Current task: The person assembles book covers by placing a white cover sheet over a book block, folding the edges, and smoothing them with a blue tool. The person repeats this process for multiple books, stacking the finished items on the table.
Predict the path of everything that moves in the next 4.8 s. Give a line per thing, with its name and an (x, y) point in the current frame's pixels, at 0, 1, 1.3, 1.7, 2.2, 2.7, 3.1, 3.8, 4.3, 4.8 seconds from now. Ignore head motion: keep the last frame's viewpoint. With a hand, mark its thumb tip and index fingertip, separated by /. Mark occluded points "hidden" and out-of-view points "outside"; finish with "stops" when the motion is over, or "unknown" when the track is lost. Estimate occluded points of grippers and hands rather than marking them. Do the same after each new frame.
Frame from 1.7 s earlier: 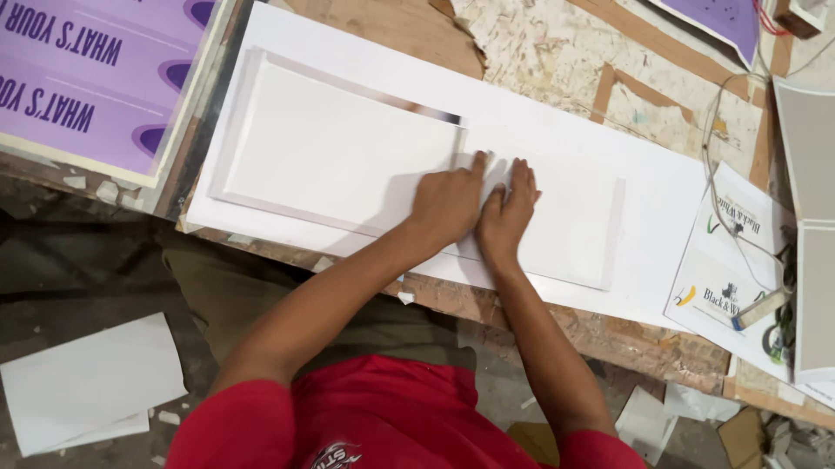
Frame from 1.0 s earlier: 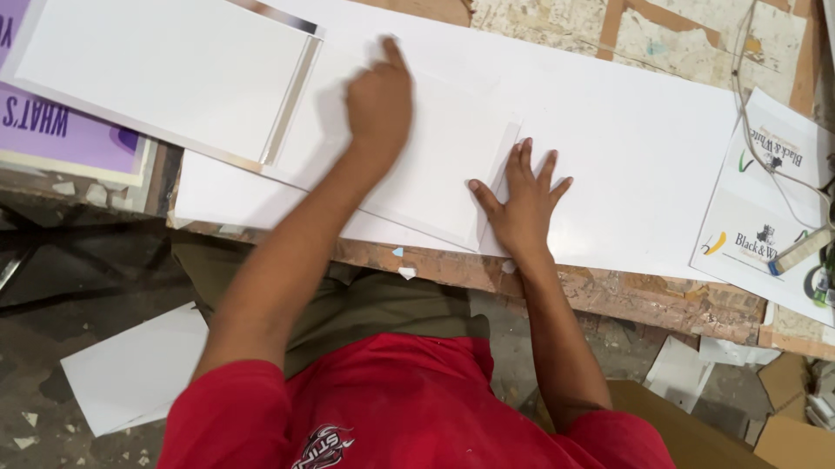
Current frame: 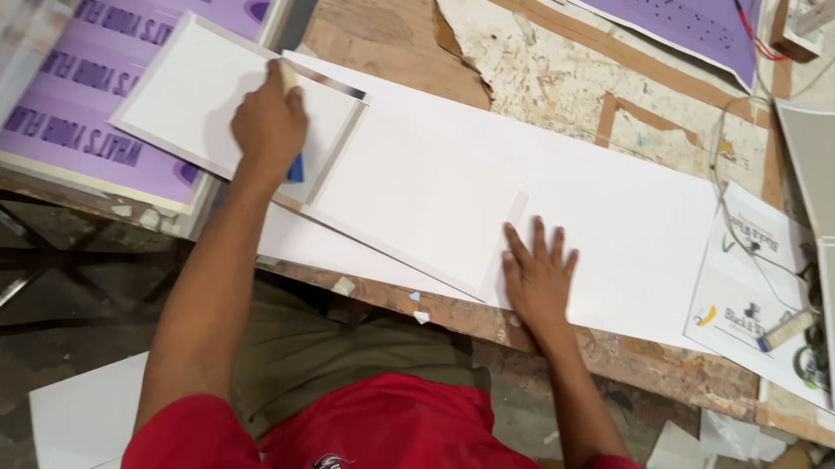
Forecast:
white two-panel book cover: (331, 156) (560, 212) (658, 179) (665, 175) (703, 82) outside outside hidden hidden hidden
flat cream smoothing tool with blue end: (291, 122) (254, 173) (325, 185) (319, 188) (319, 188) (319, 188) (319, 188) (340, 167) (420, 120) (411, 113)
left hand: (294, 97)/(274, 67) (263, 135)/(269, 135) (380, 171)/(360, 92) (417, 173)/(468, 173) (361, 158)/(393, 118) outside outside (371, 178)/(360, 142) (417, 118)/(407, 108) (420, 113)/(410, 104)
right hand: (504, 253)/(507, 225) (759, 327)/(787, 312) (813, 361)/outside (808, 347)/outside unknown

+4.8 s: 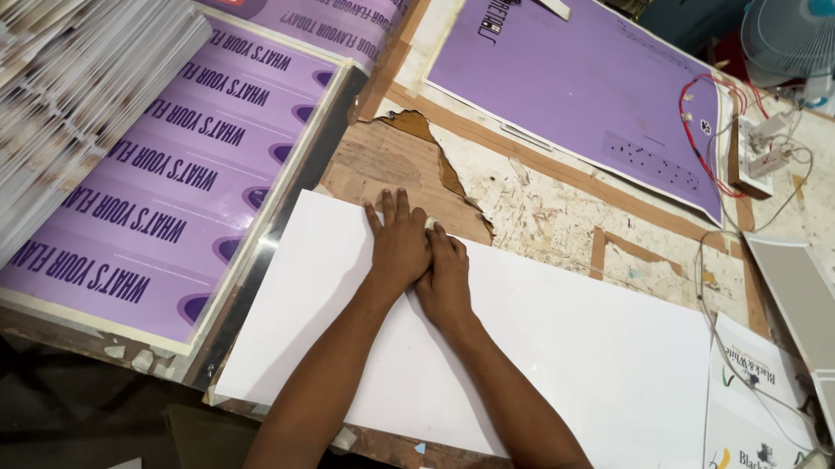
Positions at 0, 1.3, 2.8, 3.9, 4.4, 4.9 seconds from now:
right hand: (428, 269)/(430, 229) (423, 242)/(427, 218) stops

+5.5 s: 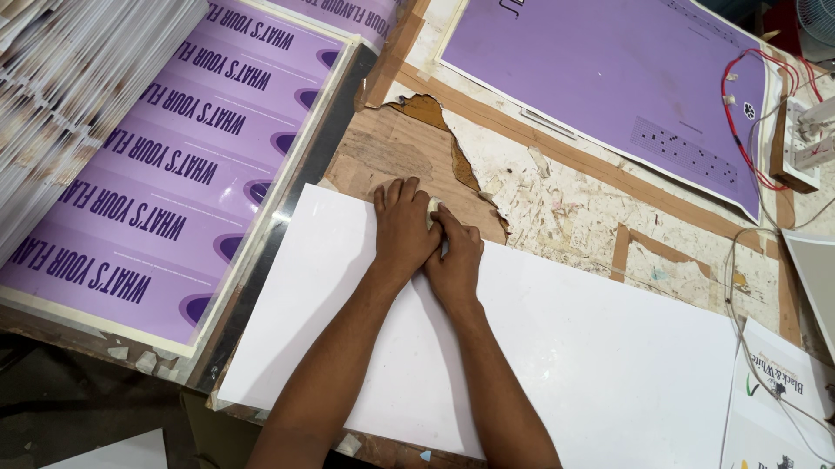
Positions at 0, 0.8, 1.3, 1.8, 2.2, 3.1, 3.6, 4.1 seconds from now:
white two-panel book cover with a small dark spot: hidden hidden hidden hidden (489, 132) (488, 286) outside (434, 468)
flat cream smoothing tool with blue end: (431, 224) (431, 226) (431, 226) (431, 228) (402, 242) (383, 236) stops
left hand: (436, 223)/(425, 205) (436, 224)/(425, 206) (436, 224)/(425, 207) (436, 223)/(423, 205) (411, 205)/(390, 194) (434, 289)/(449, 282) outside (437, 269)/(434, 256)
right hand: (432, 240)/(432, 214) (433, 241)/(433, 215) (434, 242)/(433, 216) (439, 239)/(441, 212) (633, 262)/(586, 210) (674, 468)/(665, 458) (521, 349)/(552, 326) (513, 343)/(539, 299)

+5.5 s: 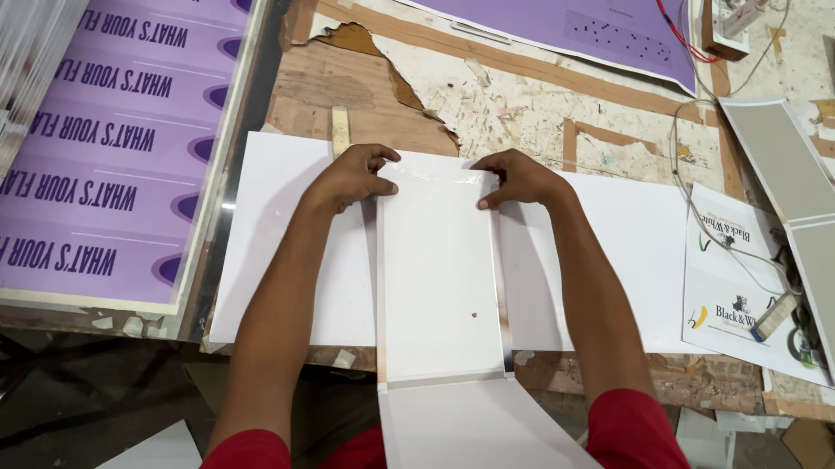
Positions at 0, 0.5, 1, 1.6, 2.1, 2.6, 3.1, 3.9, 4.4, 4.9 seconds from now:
left hand: (395, 191)/(396, 160) (372, 192)/(386, 184) (415, 210)/(416, 205) (357, 220)/(363, 207) (360, 214)/(364, 199) stops
right hand: (481, 209)/(474, 172) (470, 195)/(462, 180) (432, 223)/(434, 203) (477, 216)/(487, 195) stops

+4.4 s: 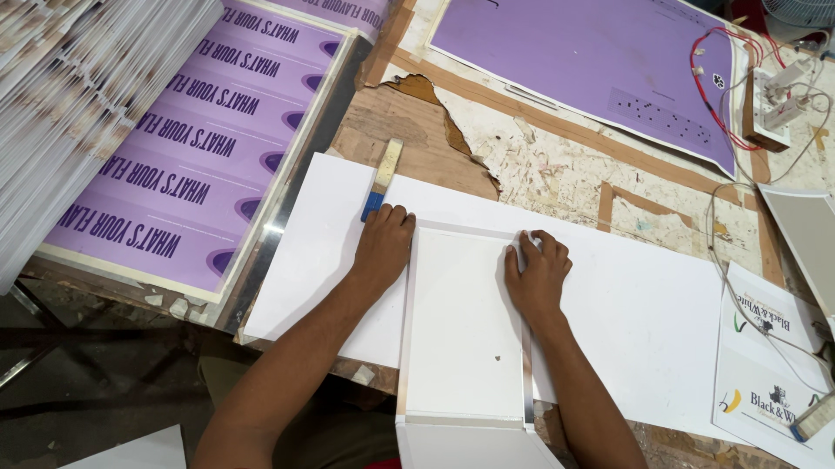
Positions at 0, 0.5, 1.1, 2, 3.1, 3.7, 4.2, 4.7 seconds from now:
white two-panel book cover with a small dark spot: (465, 418) (465, 418) (463, 419) (464, 418) (467, 423) (474, 418) (516, 405) (537, 309)
left hand: (402, 232)/(409, 218) (402, 232)/(409, 219) (401, 232)/(409, 219) (401, 232)/(410, 218) (402, 235)/(410, 221) (404, 245)/(418, 233) (388, 257)/(392, 257) (370, 194)/(360, 171)
right hand: (510, 254)/(521, 238) (510, 253)/(520, 238) (509, 254)/(520, 239) (511, 254)/(521, 238) (511, 256)/(521, 241) (521, 270)/(523, 248) (726, 440)/(692, 405) (745, 340)/(748, 311)

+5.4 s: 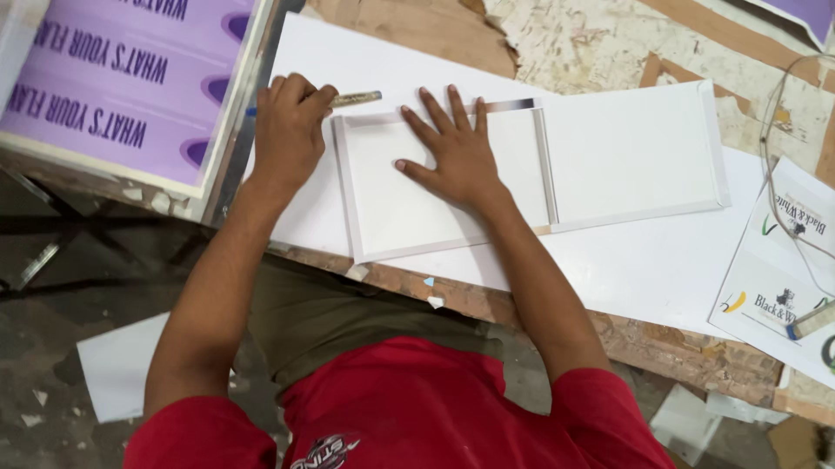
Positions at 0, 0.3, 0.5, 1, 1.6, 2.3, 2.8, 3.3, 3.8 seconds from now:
white two-panel book cover with a small dark spot: (541, 167) (532, 164) (530, 162) (523, 175) (505, 198) (490, 188) (462, 173) (455, 176) (372, 127)
flat cream smoothing tool with blue end: (314, 104) (315, 113) (322, 119) (363, 312) (358, 73) (406, 154) (286, 163) (425, 248) (322, 203)
left hand: (327, 105)/(337, 94) (320, 117)/(339, 103) (322, 126)/(342, 110) (358, 313)/(375, 293) (364, 100)/(352, 54) (397, 181)/(396, 139) (295, 185)/(279, 147) (421, 266)/(414, 225) (330, 214)/(312, 201)
right hand: (396, 165)/(405, 110) (391, 155)/(401, 105) (391, 153)/(400, 106) (397, 144)/(396, 108) (493, 178)/(556, 153) (464, 174)/(492, 138) (415, 169)/(454, 123) (440, 180)/(455, 135) (358, 145)/(370, 96)

